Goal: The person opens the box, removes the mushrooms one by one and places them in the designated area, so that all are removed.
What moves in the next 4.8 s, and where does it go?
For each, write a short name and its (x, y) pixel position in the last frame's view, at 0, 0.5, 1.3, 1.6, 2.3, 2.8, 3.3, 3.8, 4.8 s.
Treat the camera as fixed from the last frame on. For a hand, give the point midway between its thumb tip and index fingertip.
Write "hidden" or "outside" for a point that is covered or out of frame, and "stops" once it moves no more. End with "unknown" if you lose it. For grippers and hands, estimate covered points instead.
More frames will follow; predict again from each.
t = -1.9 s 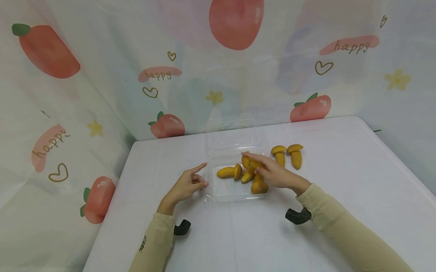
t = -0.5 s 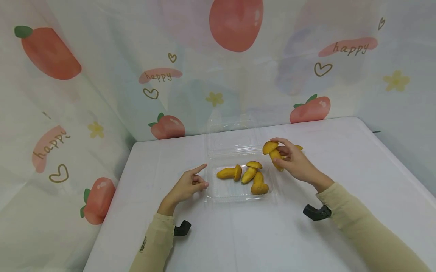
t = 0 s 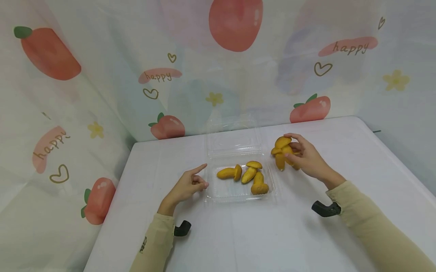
yellow mushroom: (285, 148) (297, 144) (313, 148) (314, 151) stops
right hand: (291, 145) (304, 142) (320, 144) (322, 146) (320, 147) (322, 146) (329, 141) (323, 134) (289, 144)

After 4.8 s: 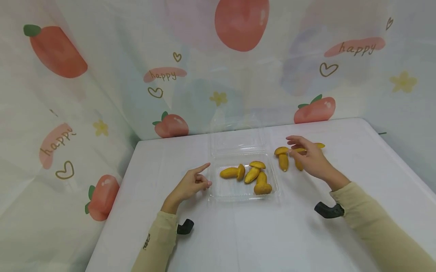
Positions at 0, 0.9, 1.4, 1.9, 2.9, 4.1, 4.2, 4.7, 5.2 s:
yellow mushroom: (234, 172) (234, 172) (234, 172) (234, 172) (233, 172) (236, 161) (238, 162) (243, 162) (249, 159)
right hand: (293, 145) (268, 156) (258, 162) (250, 167) (246, 170) (248, 165) (249, 162) (248, 163) (255, 149)

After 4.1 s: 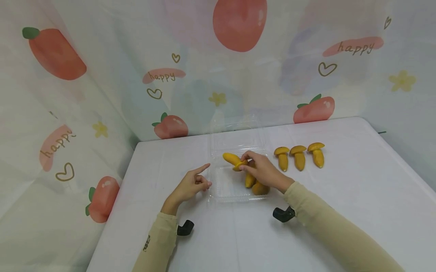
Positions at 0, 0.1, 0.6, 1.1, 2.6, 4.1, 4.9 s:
yellow mushroom: (236, 161) (237, 162) (243, 162) (249, 159) (281, 149) (326, 145) (338, 150)
right hand: (248, 165) (248, 162) (247, 164) (254, 150) (286, 141) (333, 135) (347, 141)

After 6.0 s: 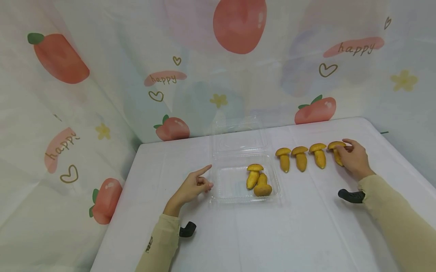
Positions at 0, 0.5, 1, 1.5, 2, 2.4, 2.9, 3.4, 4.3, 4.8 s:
right hand: (348, 143) (355, 142) (358, 137) (343, 132) (321, 135) (305, 142) (288, 149) (274, 156) (261, 168) (260, 165)

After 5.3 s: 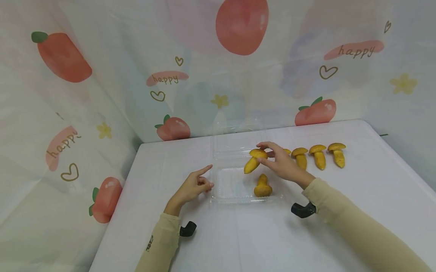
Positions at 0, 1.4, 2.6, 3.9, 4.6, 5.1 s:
yellow mushroom: (255, 159) (287, 147) (325, 141) (359, 150) stops
right hand: (264, 153) (293, 138) (331, 129) (372, 141) stops

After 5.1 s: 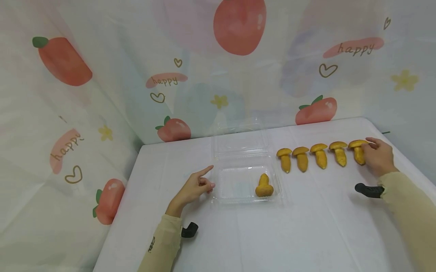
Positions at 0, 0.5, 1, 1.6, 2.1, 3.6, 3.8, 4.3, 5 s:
right hand: (374, 141) (376, 140) (379, 133) (359, 132) (339, 137) (292, 160) (285, 164) (271, 178) (270, 189)

